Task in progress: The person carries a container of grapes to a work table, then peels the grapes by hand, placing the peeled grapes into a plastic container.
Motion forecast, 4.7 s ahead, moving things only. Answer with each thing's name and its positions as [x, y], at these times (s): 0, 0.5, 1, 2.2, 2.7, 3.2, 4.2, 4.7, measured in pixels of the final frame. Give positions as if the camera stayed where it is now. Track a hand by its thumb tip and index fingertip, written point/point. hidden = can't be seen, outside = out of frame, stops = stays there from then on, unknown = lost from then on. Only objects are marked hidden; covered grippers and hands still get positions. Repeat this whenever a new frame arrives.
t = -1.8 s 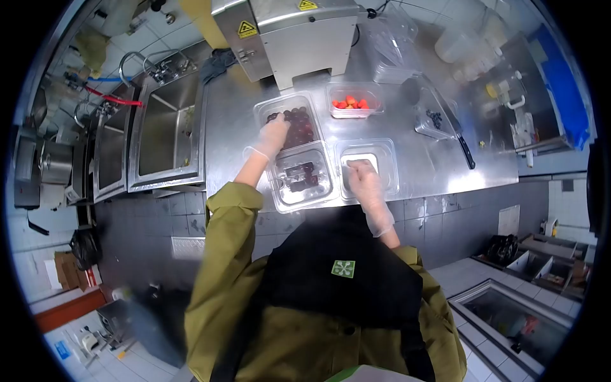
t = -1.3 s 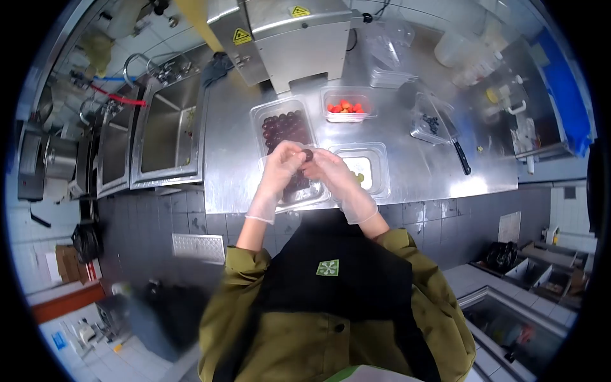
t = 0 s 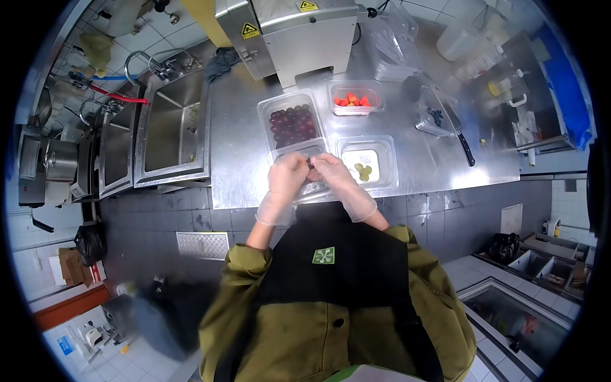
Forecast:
right hand: [312, 159]/[310, 164] [313, 161]/[311, 163] [316, 160]/[315, 165] [310, 173]/[312, 169] [306, 170]/[305, 160] [312, 166]/[310, 164] [319, 161]/[316, 157] [319, 166]/[318, 168]

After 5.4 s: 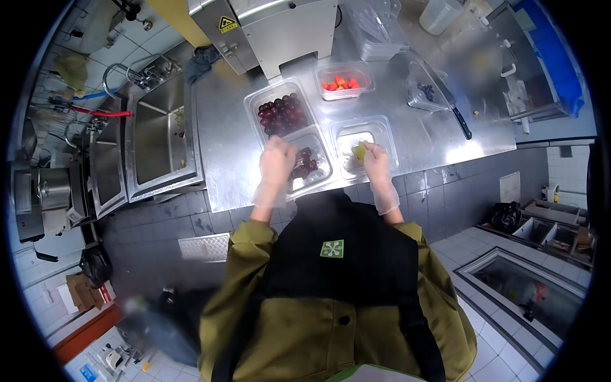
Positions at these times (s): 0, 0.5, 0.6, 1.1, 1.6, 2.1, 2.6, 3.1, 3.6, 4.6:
dark purple grape: hidden hidden [312, 132] [312, 156] [315, 157] [312, 158] [310, 154] [311, 157] [307, 150] [304, 153]
left hand: [291, 149]/[291, 144] [295, 124]/[289, 117] [313, 138]/[308, 131] [307, 162]/[307, 152] [311, 165]/[315, 158] [305, 159]/[310, 157] [310, 162]/[306, 153] [307, 158]/[309, 154] [306, 157]/[307, 150] [300, 161]/[304, 156]
right hand: [366, 150]/[365, 143] [346, 148]/[340, 141] [335, 142]/[325, 141] [317, 152]/[307, 163] [318, 150]/[314, 173] [316, 154]/[308, 177] [314, 151]/[305, 161] [312, 152]/[310, 159] [308, 157]/[307, 157] [307, 163]/[307, 162]

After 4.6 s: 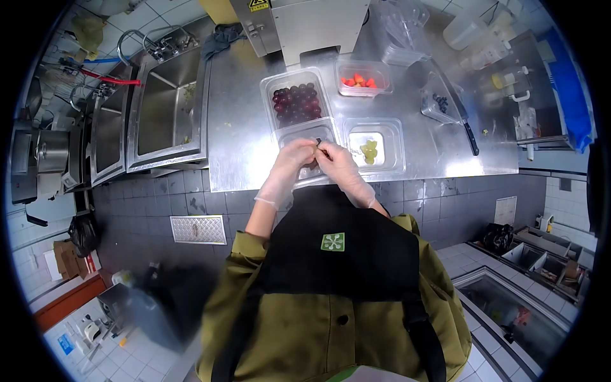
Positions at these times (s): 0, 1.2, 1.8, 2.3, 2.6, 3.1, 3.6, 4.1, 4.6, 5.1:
dark purple grape: [317, 143] [314, 144] [317, 144] [319, 147] [320, 145] [336, 146] [387, 145] hidden hidden hidden
left hand: [312, 150]/[316, 146] [306, 149]/[309, 146] [311, 149]/[312, 144] [310, 148]/[312, 141] [313, 150]/[316, 144] [283, 128]/[286, 124] [302, 110]/[314, 103] [321, 141]/[317, 129] [317, 146]/[318, 138] [316, 145]/[316, 142]
right hand: [318, 154]/[318, 153] [318, 155]/[321, 150] [318, 151]/[316, 143] [325, 147]/[319, 141] [323, 151]/[319, 145] [345, 146]/[338, 141] [389, 152]/[391, 139] [328, 138]/[322, 130] [322, 150]/[320, 139] [326, 151]/[328, 140]

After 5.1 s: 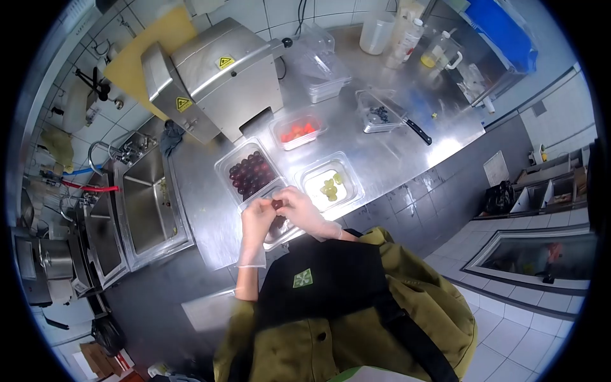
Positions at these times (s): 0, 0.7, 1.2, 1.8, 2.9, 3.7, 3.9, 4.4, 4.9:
dark purple grape: [277, 204] [275, 198] [278, 200] [268, 206] [271, 207] [275, 206] [273, 208] [272, 206] [301, 192]
right hand: [278, 210]/[277, 200] [281, 200]/[279, 193] [279, 203]/[279, 202] [279, 213]/[276, 206] [274, 212]/[270, 208] [277, 208]/[273, 205] [277, 209]/[271, 204] [277, 209]/[273, 206] [307, 190]/[301, 188]

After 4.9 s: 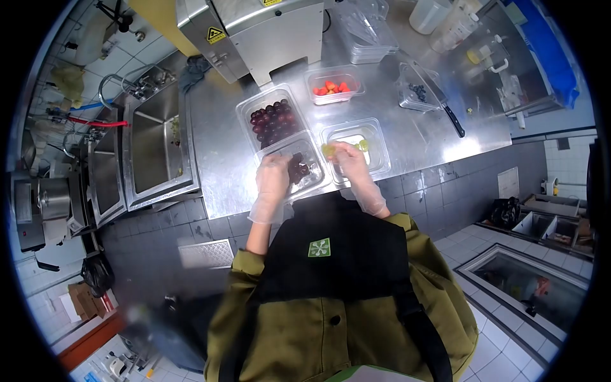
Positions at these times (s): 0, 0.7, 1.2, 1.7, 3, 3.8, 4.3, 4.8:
dark purple grape: hidden hidden [303, 140] [300, 155] [298, 151] [296, 157] [294, 159] [287, 162]
left hand: [286, 163]/[287, 158] [284, 130]/[289, 121] [305, 146]/[299, 138] [294, 156]/[293, 156] [297, 162]/[292, 151] [292, 162]/[295, 153] [288, 163]/[290, 155] [285, 162]/[287, 156]
right hand: [335, 150]/[329, 147] [362, 146]/[341, 151] [315, 150]/[307, 140] [301, 154]/[300, 157] [301, 153]/[302, 155] [299, 164]/[297, 154] [301, 169]/[299, 161] [299, 169]/[294, 161]

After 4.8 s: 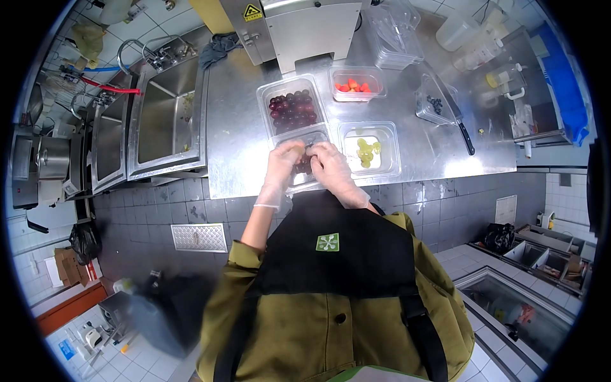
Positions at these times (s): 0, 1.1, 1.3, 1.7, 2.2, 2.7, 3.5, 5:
dark purple grape: [304, 150] [314, 149] [314, 151] [315, 148] [315, 150] [347, 145] hidden hidden
left hand: [301, 150]/[304, 144] [308, 156]/[310, 148] [307, 154]/[310, 148] [309, 152]/[308, 142] [310, 152]/[311, 144] [293, 120]/[298, 113] [302, 136]/[305, 129] [312, 153]/[305, 157]
right hand: [314, 159]/[311, 150] [314, 155]/[311, 151] [317, 152]/[314, 148] [318, 149]/[315, 145] [319, 149]/[315, 147] [353, 147]/[349, 145] [320, 137]/[309, 132] [312, 140]/[311, 159]

